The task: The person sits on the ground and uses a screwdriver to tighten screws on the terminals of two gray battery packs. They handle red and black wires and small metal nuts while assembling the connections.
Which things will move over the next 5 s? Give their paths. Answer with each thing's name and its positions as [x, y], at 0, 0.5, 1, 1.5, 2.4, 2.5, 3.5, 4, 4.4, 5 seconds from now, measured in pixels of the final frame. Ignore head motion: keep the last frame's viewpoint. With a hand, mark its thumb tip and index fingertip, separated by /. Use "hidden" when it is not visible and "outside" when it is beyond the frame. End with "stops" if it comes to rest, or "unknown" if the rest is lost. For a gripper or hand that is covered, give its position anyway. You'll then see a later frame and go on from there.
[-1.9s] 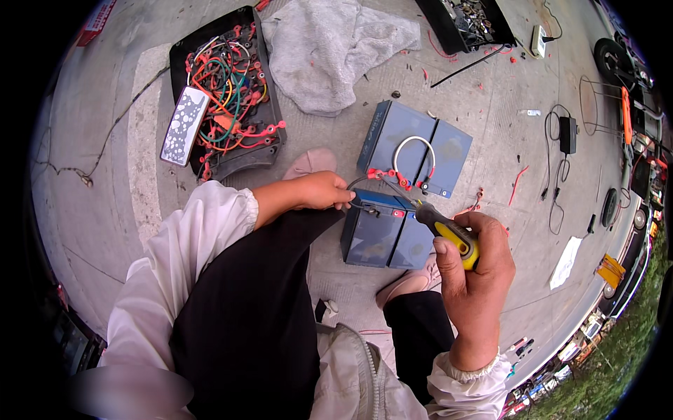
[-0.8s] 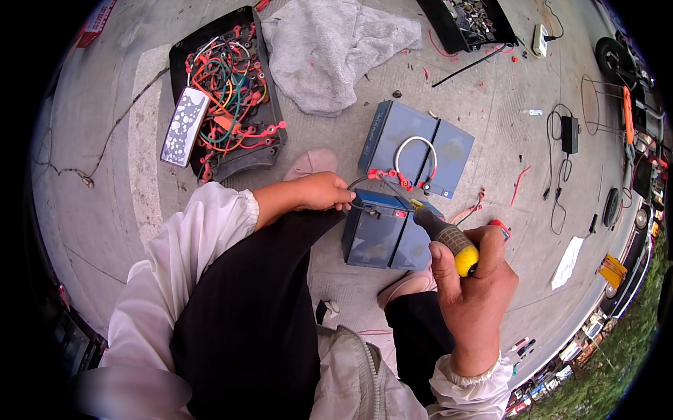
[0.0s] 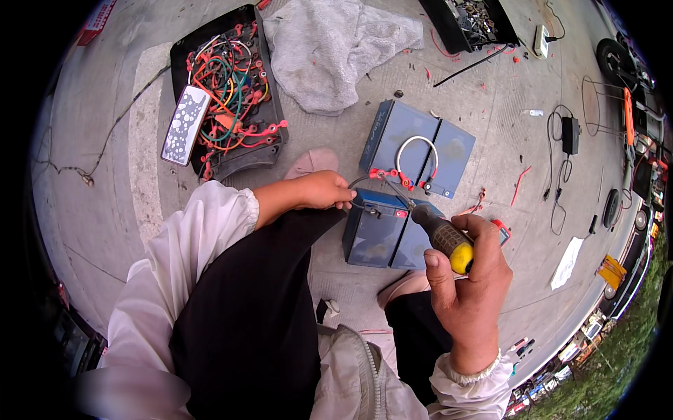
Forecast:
yellow and gray screwdriver: [429, 222] [426, 218] [435, 227] [472, 274] outside outside outside outside outside [459, 370]
handful of small metal screws: hidden hidden [335, 168] [334, 165] [274, 401] [278, 403] outside outside [341, 382] hidden
left hand: [355, 195]/[347, 206] [353, 192]/[347, 202] [345, 149]/[351, 153] [345, 141]/[359, 144] [261, 417]/[287, 412] outside/[293, 416] outside outside [389, 392]/[399, 372] [394, 234]/[390, 234]
right hand: [427, 254]/[456, 222] [421, 245]/[457, 218] [458, 258]/[486, 237] [512, 316]/[528, 295] outside outside outside outside outside [456, 383]/[473, 377]

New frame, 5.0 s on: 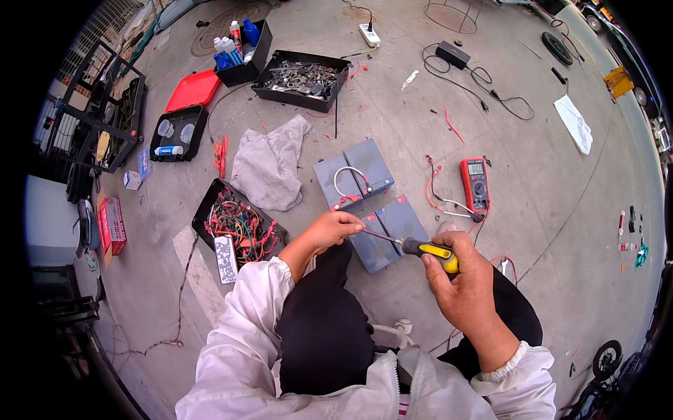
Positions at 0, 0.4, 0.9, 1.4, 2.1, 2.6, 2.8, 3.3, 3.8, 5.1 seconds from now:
yellow and gray screwdriver: [410, 246] [374, 249] [367, 241] [364, 241] [357, 239] [350, 242] [349, 241] [343, 228] [348, 222] [348, 220]
handful of small metal screws: hidden hidden hidden hidden hidden hidden hidden hidden [226, 156] [238, 144]
left hand: [360, 226]/[362, 229] [351, 237]/[358, 234] [350, 233]/[357, 229] [346, 236]/[343, 233] [348, 236]/[347, 234] [348, 237]/[347, 235] [348, 236]/[346, 235] [348, 236]/[346, 234] [213, 130]/[230, 123] [205, 124]/[218, 115]
right hand: [429, 260]/[440, 246] [382, 271]/[389, 253] [376, 262]/[381, 245] [373, 264]/[377, 245] [366, 265]/[365, 246] [368, 273]/[351, 260] [363, 272]/[350, 259] [344, 242]/[352, 222] [351, 231]/[357, 212] [352, 224]/[356, 206]

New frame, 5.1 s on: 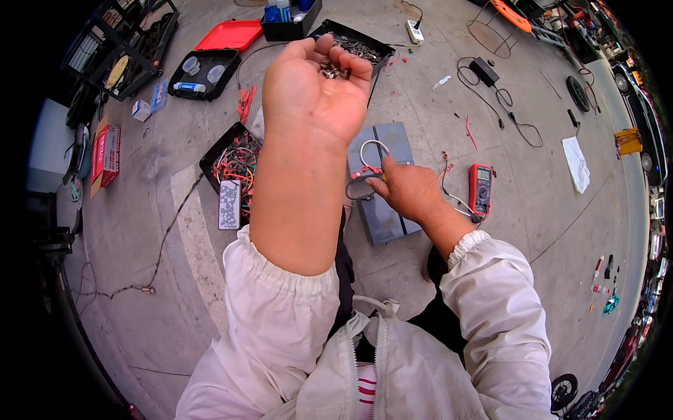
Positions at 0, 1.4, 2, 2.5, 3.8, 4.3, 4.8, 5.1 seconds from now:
right hand: [385, 185]/[391, 170] [380, 182]/[392, 170] [375, 184]/[388, 171] [376, 182]/[392, 170] [380, 181]/[397, 169] [371, 185]/[393, 172] [379, 187]/[395, 169] [374, 191]/[392, 171]

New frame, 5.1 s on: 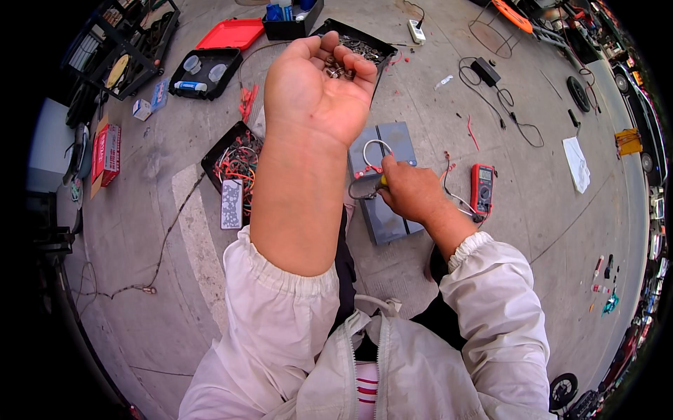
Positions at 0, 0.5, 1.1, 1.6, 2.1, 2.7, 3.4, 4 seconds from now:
yellow and gray screwdriver: [383, 182] [383, 180] [383, 181] [384, 182] [387, 184] [397, 147] [593, 209] [572, 214]
handful of small metal screws: [337, 71] [337, 71] [335, 68] [338, 66] [330, 66] [330, 66] [302, 72] [429, 104]
right hand: [378, 191]/[395, 172] [382, 189]/[397, 174] [379, 188]/[397, 176] [378, 190]/[396, 178] [383, 190]/[398, 178] [416, 148]/[435, 147] [603, 240]/[589, 232] [580, 251]/[566, 251]

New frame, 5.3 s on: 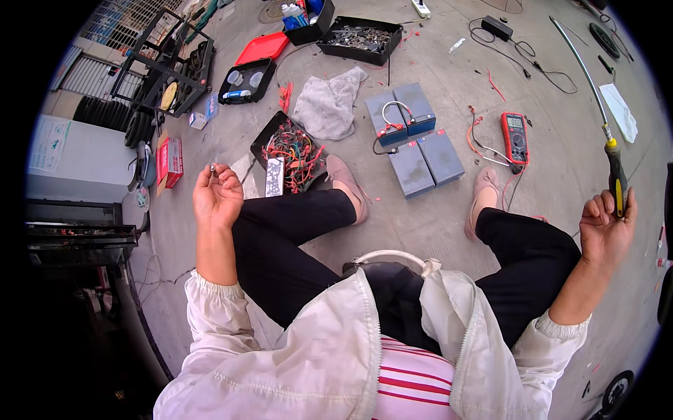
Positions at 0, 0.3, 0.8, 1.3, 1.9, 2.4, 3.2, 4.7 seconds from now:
yellow and gray screwdriver: [610, 143] [574, 114] [556, 103] [524, 95] [509, 100] [518, 107] [524, 115] [518, 114]
handful of small metal screws: [214, 172] [190, 183] hidden hidden hidden hidden hidden hidden
phone in white patterned case: [274, 176] [274, 176] [274, 176] [274, 176] [274, 176] [274, 176] [261, 162] [264, 170]
red jumper wire: [313, 160] [313, 160] [313, 160] [313, 160] [304, 167] [302, 157] [296, 147] [300, 140]
left hand: [209, 165]/[214, 165] [184, 176]/[188, 176] [240, 172]/[244, 172] [289, 182]/[288, 179] [302, 173]/[298, 173] [294, 169]/[294, 172] [271, 169]/[276, 167] [257, 180]/[258, 186]
right hand: [630, 189]/[617, 190] [608, 154]/[597, 158] [594, 134]/[579, 142] [565, 104]/[547, 107] [548, 97]/[533, 104] [552, 103]/[542, 102] [553, 104]/[558, 100] [552, 105]/[551, 99]

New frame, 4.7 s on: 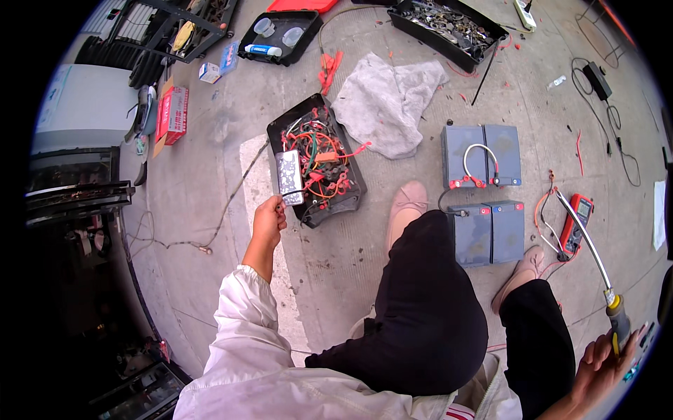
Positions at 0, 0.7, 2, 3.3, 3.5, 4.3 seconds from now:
yellow and gray screwdriver: [612, 300] [613, 306] [610, 308] [607, 266] [604, 272] [612, 288]
black jumper wire: [296, 191] [273, 207] [280, 121] hidden hidden hidden
left hand: [280, 197]/[281, 206] [243, 212]/[244, 237] [273, 163]/[268, 166] [308, 134]/[307, 132] [306, 137]/[305, 134] [308, 149]/[308, 141]
right hand: [632, 338]/[638, 312] [633, 343]/[625, 331] [631, 347]/[622, 337] [644, 286]/[624, 281] [640, 295]/[626, 282] [644, 309]/[626, 306]

